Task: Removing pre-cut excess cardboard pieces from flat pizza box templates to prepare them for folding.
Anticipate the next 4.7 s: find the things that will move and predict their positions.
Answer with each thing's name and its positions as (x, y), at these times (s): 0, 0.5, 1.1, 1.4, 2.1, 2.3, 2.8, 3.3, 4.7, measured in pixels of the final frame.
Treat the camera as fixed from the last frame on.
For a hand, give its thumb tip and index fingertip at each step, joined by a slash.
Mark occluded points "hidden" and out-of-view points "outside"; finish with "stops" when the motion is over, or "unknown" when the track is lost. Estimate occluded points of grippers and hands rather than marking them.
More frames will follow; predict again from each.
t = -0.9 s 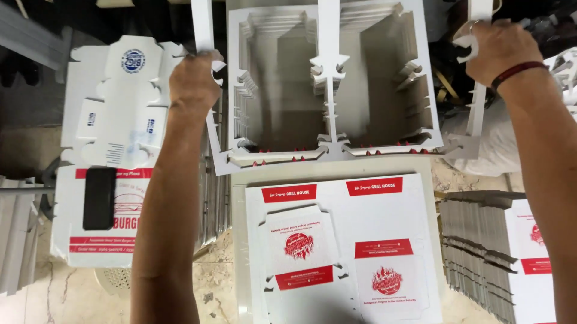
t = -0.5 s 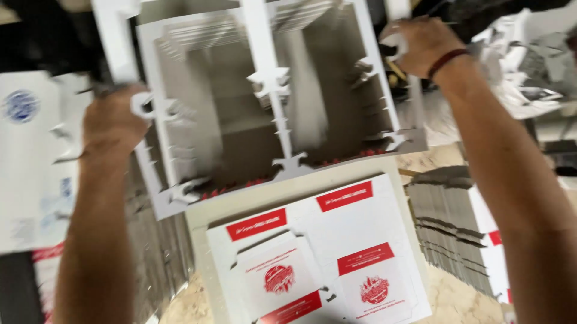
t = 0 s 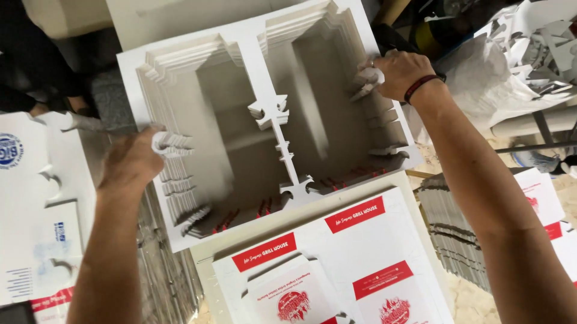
white cardboard offcut frame: (270, 115) (272, 115) (273, 113) (273, 113) (281, 125) stops
bunch of red-and-white box blanks: (296, 304) (296, 304) (296, 304) (296, 304) (296, 304) (298, 305) (323, 300) (356, 282) outside
left hand: (154, 157)/(161, 126) (160, 154)/(163, 130) (164, 151)/(165, 126) (166, 153)/(166, 128) outside outside outside outside outside
right hand: (378, 87)/(370, 68) (371, 89)/(364, 66) (373, 89)/(371, 70) (372, 88)/(367, 66) outside/(390, 312) outside (390, 317)/(387, 300) (439, 306)/(432, 291) outside

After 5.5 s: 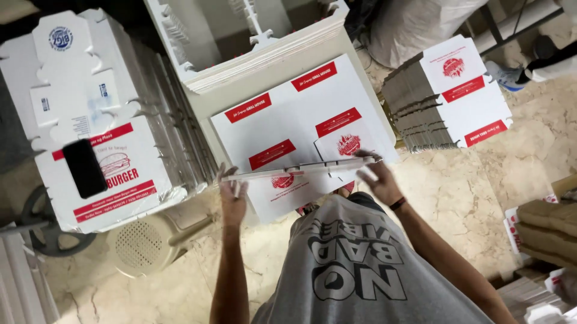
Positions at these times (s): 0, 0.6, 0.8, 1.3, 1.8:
bunch of red-and-white box blanks: (302, 168) (373, 149) (432, 125) (456, 95) (457, 92)
left hand: (234, 180)/(222, 164) (323, 124)/(316, 112) (400, 79)/(398, 71) (434, 61)/(448, 34) (416, 59)/(422, 44)
right hand: (357, 170)/(361, 147) (438, 156)/(442, 152) (489, 149)/(494, 150) (496, 126)/(502, 137) (495, 122)/(504, 130)

